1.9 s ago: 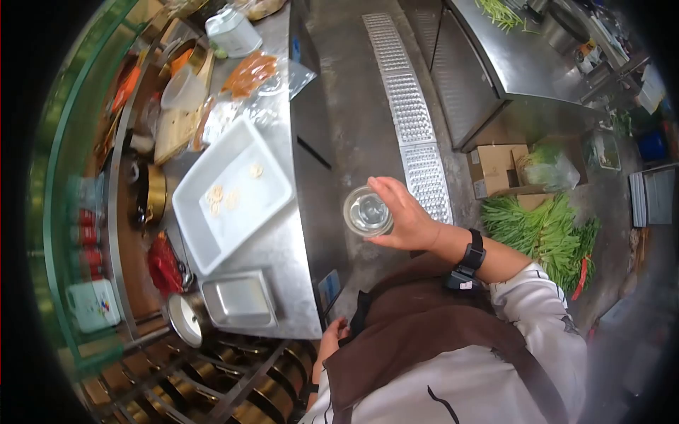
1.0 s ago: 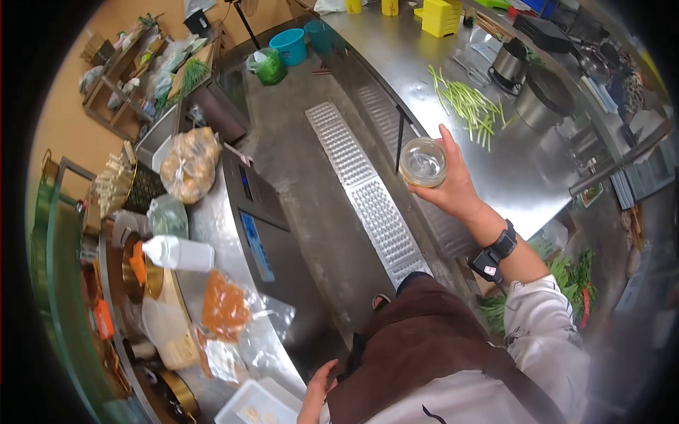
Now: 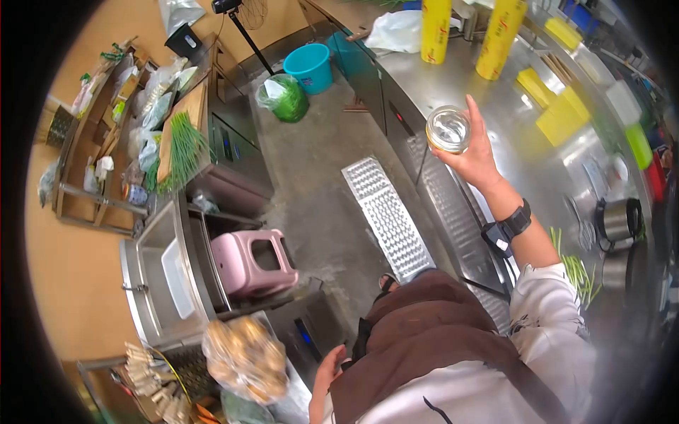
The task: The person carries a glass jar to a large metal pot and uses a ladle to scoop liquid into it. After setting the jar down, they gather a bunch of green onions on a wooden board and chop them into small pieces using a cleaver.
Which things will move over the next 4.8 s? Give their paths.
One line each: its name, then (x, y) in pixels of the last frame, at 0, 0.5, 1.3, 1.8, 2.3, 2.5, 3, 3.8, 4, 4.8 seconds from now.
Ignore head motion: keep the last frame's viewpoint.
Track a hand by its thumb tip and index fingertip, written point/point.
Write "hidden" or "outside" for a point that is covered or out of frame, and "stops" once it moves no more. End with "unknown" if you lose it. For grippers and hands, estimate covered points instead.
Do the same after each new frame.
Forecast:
glass jar: (448, 130) (354, 28) outside outside outside stops
cleaver with reddish wooden handle: hidden hidden (195, 87) (195, 87) (195, 87) (195, 87) (195, 87) hidden hidden (177, 108)
bunch of green onions: (185, 151) (185, 151) (185, 151) (185, 151) (185, 151) (185, 151) (185, 151) (194, 159) stops
left hand: (349, 362)/(342, 346) (287, 213)/(285, 212) (234, 106)/(236, 109) (252, 68)/(253, 73) (249, 64)/(249, 70) (248, 61)/(248, 68) (193, 91)/(174, 96) (185, 118)/(168, 130) stops
right hand: (438, 152)/(471, 96) (348, 40)/(364, 6) outside outside outside outside (254, 22)/(254, 23) (194, 85)/(192, 86) (191, 85)/(187, 86) (186, 91)/(180, 91)

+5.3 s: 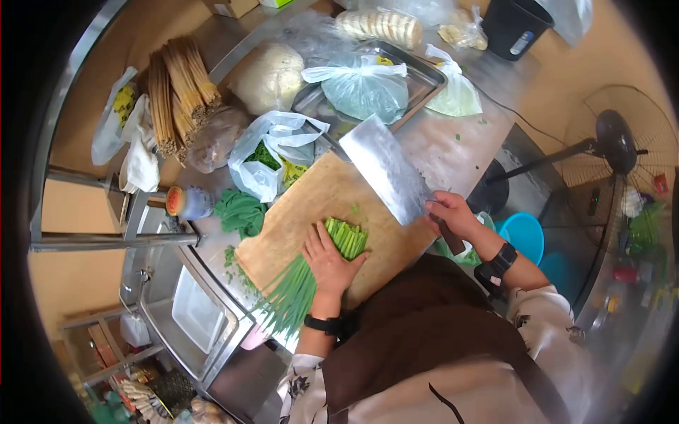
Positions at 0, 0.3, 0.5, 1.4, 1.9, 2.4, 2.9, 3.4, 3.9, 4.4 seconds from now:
cleaver with reddish wooden handle: (390, 175) (351, 167) (330, 178) (462, 154) (434, 158) (419, 158) stops
large cleaver with brown wooden handle: (517, 407) (517, 407) (517, 407) (517, 407) (517, 407) (517, 407) (517, 407) (520, 407) (522, 312) (381, 215)
bunch of green onions: (310, 267) (312, 281) (312, 281) (312, 281) (310, 274) (333, 249) (330, 257) (327, 264) (324, 272) (322, 269)
left hand: (362, 252)/(319, 222) (304, 211)/(345, 191) (281, 203)/(318, 178) (271, 178)/(258, 163) (346, 239)/(320, 225) (391, 247)/(374, 226) (488, 271)/(487, 252) (525, 292)/(534, 270) (373, 261)/(361, 261) (355, 257)/(336, 247)
right hand: (426, 205)/(427, 213) (387, 190)/(386, 199) (366, 199)/(369, 209) (467, 171)/(463, 175) (447, 167)/(445, 176) (467, 219)/(470, 214) (526, 399)/(530, 405) (512, 413)/(511, 411) (515, 354)/(519, 355) (421, 262)/(426, 260)

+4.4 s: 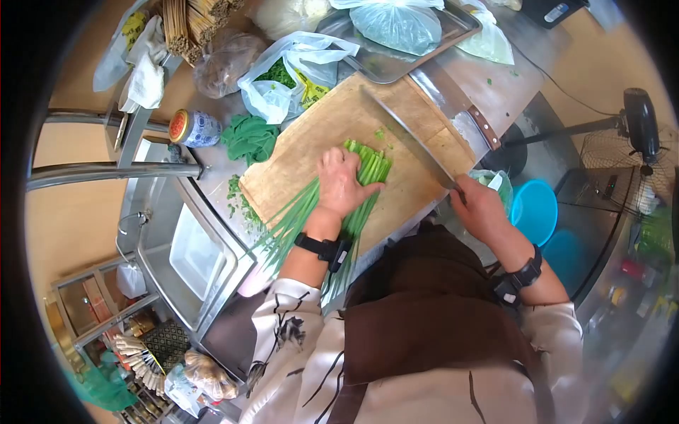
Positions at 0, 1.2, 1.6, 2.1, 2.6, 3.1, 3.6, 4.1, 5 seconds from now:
large cleaver with brown wooden handle: (412, 140) (399, 125) (397, 123) (397, 123) (397, 123) (396, 124) (405, 134) (373, 160) (368, 155)
bunch of green onions: (334, 207) (349, 213) (351, 215) (344, 220) (335, 221) (333, 219) (333, 219) (331, 225) (336, 229)
left hand: (378, 185)/(358, 171) (355, 167)/(335, 165) (355, 168)/(336, 167) (374, 184)/(360, 180) (374, 184)/(363, 181) (378, 179)/(368, 179) (377, 179)/(367, 179) (378, 179)/(372, 167) (372, 180)/(370, 173)
right hand: (455, 194)/(461, 192) (441, 129)/(447, 120) (394, 185)/(404, 192) (372, 180)/(367, 177) (378, 174)/(373, 183) (449, 136)/(449, 120) (454, 158)/(452, 155) (446, 187)/(435, 169) (433, 171)/(428, 162)

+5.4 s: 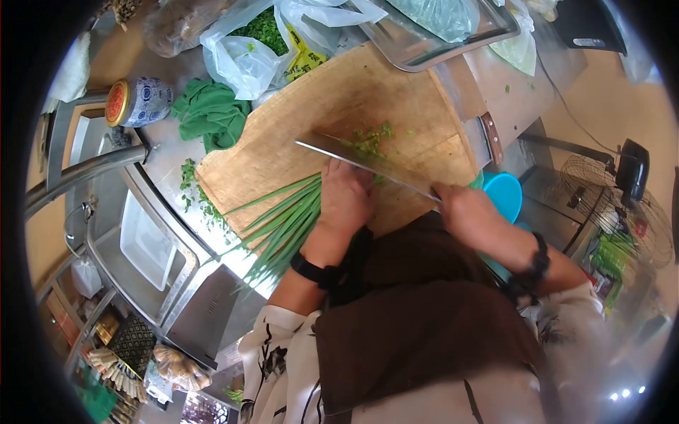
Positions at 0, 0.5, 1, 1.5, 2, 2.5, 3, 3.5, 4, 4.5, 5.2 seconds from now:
large cleaver with brown wooden handle: (369, 166) (393, 183) (379, 168) (347, 150) (347, 160) (386, 181) (379, 170) (339, 155) (339, 160) (381, 111) (396, 126)
bunch of green onions: (304, 212) (304, 214) (305, 214) (304, 214) (304, 214) (304, 214) (303, 215) (303, 217) (304, 216) (310, 216) (342, 221)
left hand: (373, 185)/(366, 183) (374, 187)/(368, 177) (373, 191)/(367, 181) (371, 191)/(365, 185) (373, 190)/(366, 181) (374, 191)/(366, 185) (372, 194)/(365, 190) (373, 196)/(364, 190) (373, 196)/(366, 190) (371, 201)/(360, 197) (338, 175)/(320, 173)
right hand: (445, 208)/(440, 196) (467, 227)/(465, 218) (455, 212)/(453, 204) (419, 189)/(421, 185) (420, 196)/(422, 192) (458, 223)/(456, 218) (453, 216)/(452, 209) (410, 195)/(416, 194) (412, 201)/(418, 201) (426, 157)/(438, 168) (445, 159)/(452, 157)

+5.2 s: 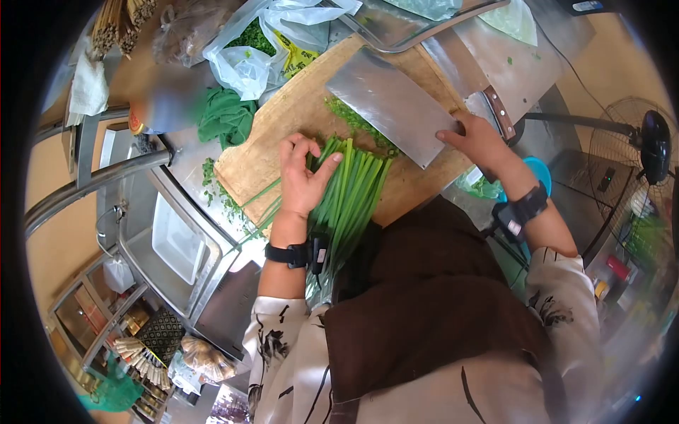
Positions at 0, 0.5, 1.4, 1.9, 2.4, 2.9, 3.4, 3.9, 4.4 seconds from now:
large cleaver with brown wooden handle: (395, 108) (396, 109) (396, 109) (396, 109) (393, 109) (382, 114) (353, 169) (339, 148) (336, 155)
bunch of green onions: (342, 201) (340, 206) (332, 201) (327, 204) (314, 210) stops
left hand: (335, 158)/(318, 157) (346, 172)/(326, 168) (355, 185)/(339, 187) (362, 184)/(352, 186) (364, 181)/(358, 184) (365, 180)/(357, 183) (363, 179)/(362, 160) (360, 180)/(358, 175) (360, 178)/(358, 176)
right hand: (444, 135)/(453, 132) (366, 156)/(360, 143) (351, 178)/(352, 182) (368, 177)/(377, 182) (452, 146)/(456, 124) (455, 170)/(450, 157) (448, 206)/(434, 183) (424, 176)/(426, 171) (418, 184)/(423, 179)

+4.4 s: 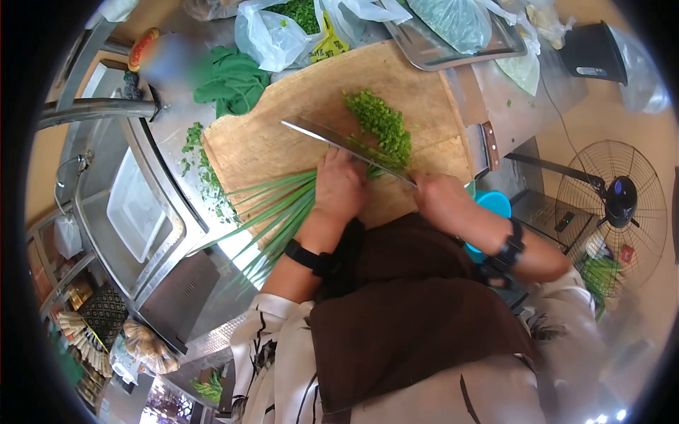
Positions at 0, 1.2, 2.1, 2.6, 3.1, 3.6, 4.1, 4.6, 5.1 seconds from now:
large cleaver with brown wooden handle: (352, 149) (377, 167) (377, 170) (364, 158) (336, 138) (354, 159) (375, 175) (348, 148) (323, 147)
right hand: (420, 194)/(425, 191) (448, 214)/(450, 209) (444, 218)/(445, 212) (432, 203)/(436, 202) (399, 183)/(405, 180) (419, 205)/(424, 202) (441, 217)/(445, 217) (410, 191)/(418, 191) (394, 185)/(400, 184)

